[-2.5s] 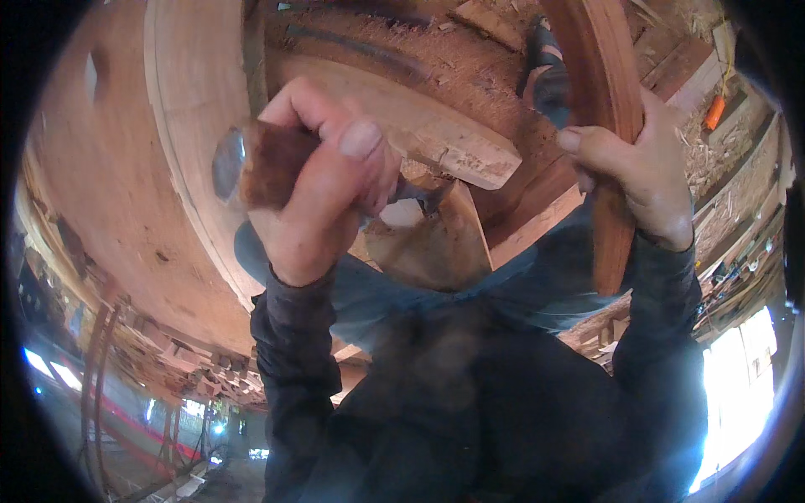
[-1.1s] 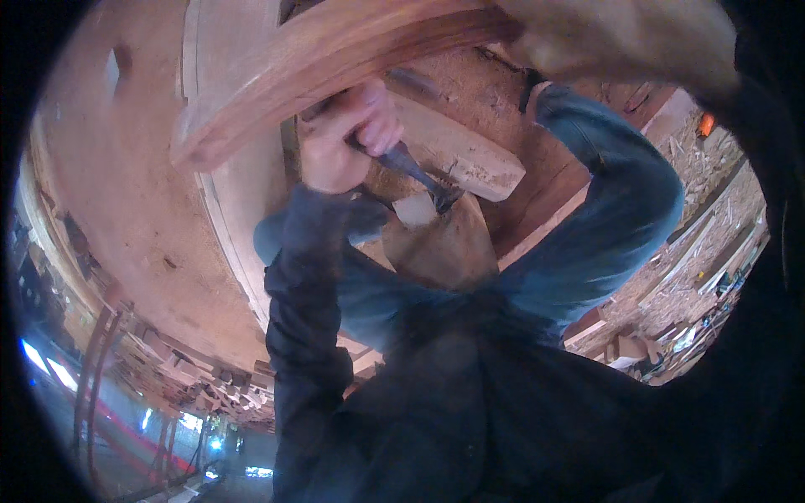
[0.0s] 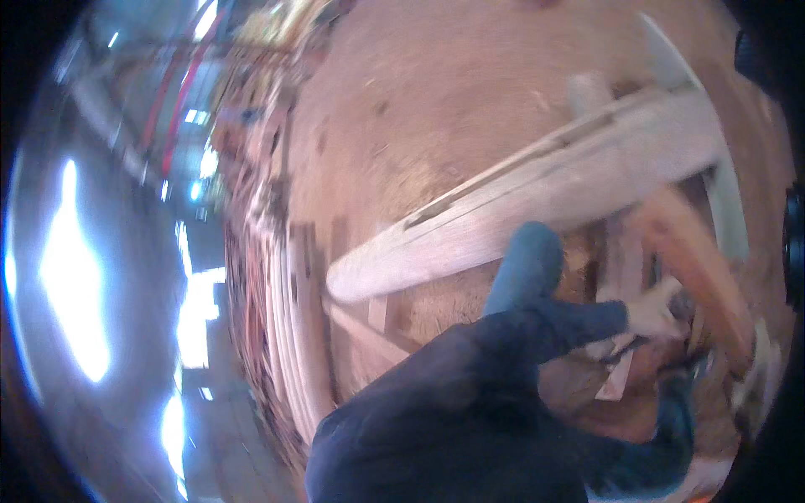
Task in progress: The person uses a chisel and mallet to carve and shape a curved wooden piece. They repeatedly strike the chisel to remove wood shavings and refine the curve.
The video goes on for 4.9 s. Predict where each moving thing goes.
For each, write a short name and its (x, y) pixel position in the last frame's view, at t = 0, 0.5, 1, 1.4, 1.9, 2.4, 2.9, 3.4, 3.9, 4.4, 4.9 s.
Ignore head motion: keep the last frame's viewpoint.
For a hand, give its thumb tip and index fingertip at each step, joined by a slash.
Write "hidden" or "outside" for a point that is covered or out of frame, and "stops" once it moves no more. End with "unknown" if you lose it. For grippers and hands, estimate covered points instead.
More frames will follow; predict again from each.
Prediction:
wooden-handled chisel: (677, 309) (677, 340) (667, 338) (673, 326) (619, 361) (604, 347) (610, 360) (615, 371) (619, 381) (635, 342) (612, 351)
long reddish wooden club mallet: (720, 299) (694, 308) (703, 324) (715, 423) (697, 413) (664, 416) (636, 426) (640, 428) (707, 438) (709, 400) (659, 386)
left hand: (680, 345)/(688, 324) (672, 355)/(679, 332) (685, 342)/(694, 318) (694, 341)/(682, 336) (643, 375)/(630, 372) (622, 358)/(631, 341) (595, 310)/(608, 290) (611, 335)/(602, 341) (623, 399)/(620, 391) (654, 358)/(645, 353) (612, 338)/(624, 329)

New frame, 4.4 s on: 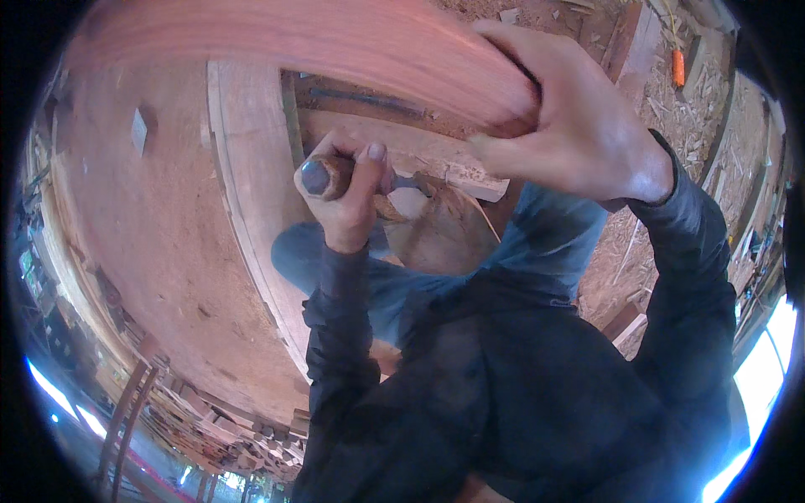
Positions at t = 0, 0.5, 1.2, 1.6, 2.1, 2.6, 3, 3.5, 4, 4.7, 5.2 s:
wooden-handled chisel: (340, 177) (406, 185) (315, 166) (400, 173) (432, 200) (457, 210) (469, 219) (457, 198) (443, 180) (436, 192) (427, 207)
long reddish wooden club mallet: (421, 57) (389, 148) (492, 98) (588, 156) (594, 192) (594, 212) (593, 212) (580, 208) (576, 207) (575, 205) (599, 218)
left hand: (374, 147)/(364, 161) (389, 184)/(382, 167) (385, 135)/(364, 141) (467, 170)/(445, 177) (496, 210)/(468, 209) (509, 228)/(485, 217) (516, 233)/(496, 224) (502, 218)/(484, 207) (480, 194)/(460, 194) (485, 199)/(465, 192) (478, 205)/(461, 210)
right hand: (484, 145)/(458, 53) (435, 150)/(409, 112) (529, 197)/(526, 127) (566, 269)/(582, 185) (566, 291)/(583, 221) (566, 302)/(586, 228) (566, 305)/(584, 232) (566, 300)/(576, 238) (564, 296)/(576, 238) (564, 291)/(575, 241) (572, 303)/(592, 242)

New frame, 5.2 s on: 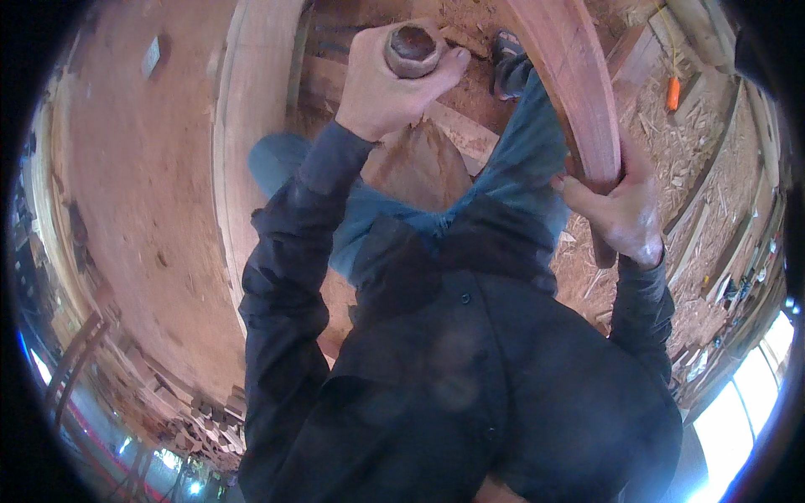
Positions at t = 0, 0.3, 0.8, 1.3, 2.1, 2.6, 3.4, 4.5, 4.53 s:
wooden-handled chisel: (413, 53) (392, 57) (366, 63) (425, 72) hidden hidden (383, 77) hidden hidden
long reddish wooden club mallet: (579, 88) (474, 41) (458, 6) (487, 30) (493, 70) (462, 70) outside (497, 96) (497, 103)
left hand: (461, 57)/(444, 64) (443, 84)/(435, 70) (420, 50)/(404, 26) (465, 71)/(465, 57) (399, 108)/(397, 89) (422, 101)/(419, 70) (426, 78)/(424, 52) (391, 101)/(386, 89) (390, 99)/(385, 88)
right hand: (559, 183)/(575, 126) (555, 130)/(574, 75) (549, 111)/(557, 45) (568, 147)/(574, 90) (530, 92)/(545, 52) (498, 98)/(512, 54) (537, 90)/(563, 38) (535, 112)/(550, 84) (530, 120)/(541, 87)

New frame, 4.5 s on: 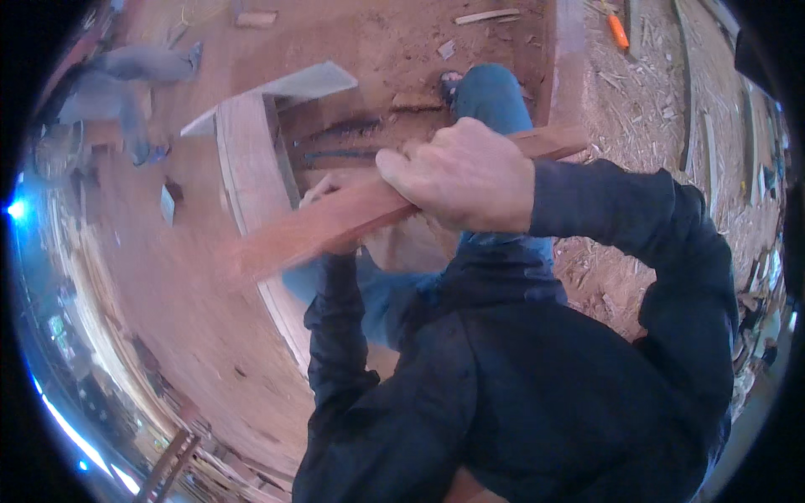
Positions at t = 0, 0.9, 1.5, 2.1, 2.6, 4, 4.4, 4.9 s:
wooden-handled chisel: hidden (291, 174) hidden hidden hidden (338, 171) (357, 197) (327, 175)
long reddish wooden club mallet: (390, 199) (371, 126) (343, 148) (366, 156) (387, 156) (395, 115) (341, 155) (360, 110)
left hand: (359, 197)/(352, 188) (314, 153)/(307, 153) (361, 193)/(343, 176) (357, 193)/(343, 174) (373, 186)/(366, 179) (366, 152)/(362, 162) (337, 162)/(330, 155) (356, 151)/(350, 169)
right hand: (423, 193)/(413, 168) (439, 161)/(431, 120) (405, 160)/(391, 117) (402, 165)/(386, 134) (411, 160)/(401, 138) (432, 159)/(395, 88) (416, 159)/(390, 118) (437, 151)/(410, 103)

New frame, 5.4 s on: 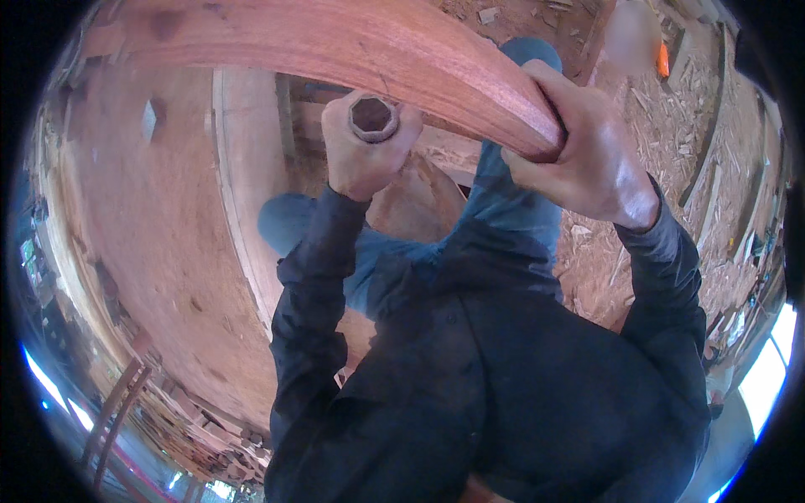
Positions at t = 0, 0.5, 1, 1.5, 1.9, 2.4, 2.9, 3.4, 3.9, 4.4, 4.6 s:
wooden-handled chisel: (374, 119) hidden hidden hidden (354, 135) (342, 130) hidden hidden hidden (316, 134) (334, 140)
long reddish wooden club mallet: (421, 60) (443, 114) (449, 121) (442, 131) (466, 142) (431, 17) (450, 91) (407, 90) (357, 48) outside (382, 47)
left hand: (413, 104)/(406, 108) (412, 127)/(409, 103) (392, 139)/(379, 110) (375, 140)/(365, 118) (388, 133)/(382, 128) (375, 106)/(368, 117) (359, 144)/(344, 121) (339, 147)/(337, 125) (338, 140)/(337, 122) (351, 127)/(328, 108) (359, 126)/(340, 109)
right hand: (518, 146)/(508, 87) (500, 140)/(505, 91) (494, 141)/(498, 107) (479, 137)/(472, 83) (475, 151)/(476, 129) (488, 98)/(491, 23) (478, 110)/(480, 63) (451, 110)/(444, 56) (428, 94)/(421, 26) (385, 49)/outside (430, 76)/(437, 28)

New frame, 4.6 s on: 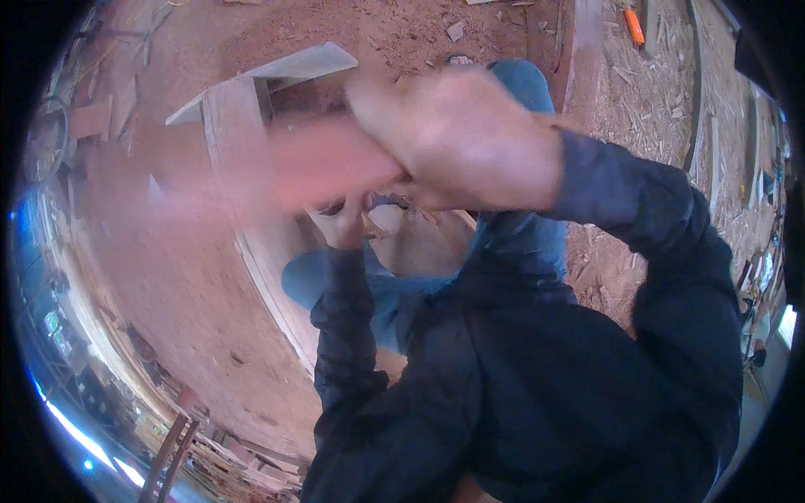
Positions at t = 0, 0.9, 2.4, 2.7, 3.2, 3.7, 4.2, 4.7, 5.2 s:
wooden-handled chisel: (337, 206) (345, 201) (278, 196) (262, 196) (269, 192) (277, 154) (317, 190) hidden hidden
long reddish wooden club mallet: (346, 157) (276, 95) (514, 14) (556, 31) (567, 6) (543, 40) (366, 82) (340, 144) (338, 130)
left hand: (356, 189)/(336, 175) (379, 191)/(369, 180) (231, 224)/(247, 217) (250, 206)/(262, 198) (259, 198)/(274, 194) (278, 155)/(282, 163) (353, 173)/(340, 173) (360, 205)/(349, 196) (350, 191)/(339, 179)
right hand: (396, 170)/(389, 123) (360, 172)/(326, 110) (542, 153)/(547, 129) (557, 121)/(563, 107) (563, 156)/(584, 164) (553, 169)/(569, 175) (422, 125)/(398, 73) (384, 149)/(356, 119) (372, 139)/(353, 102)

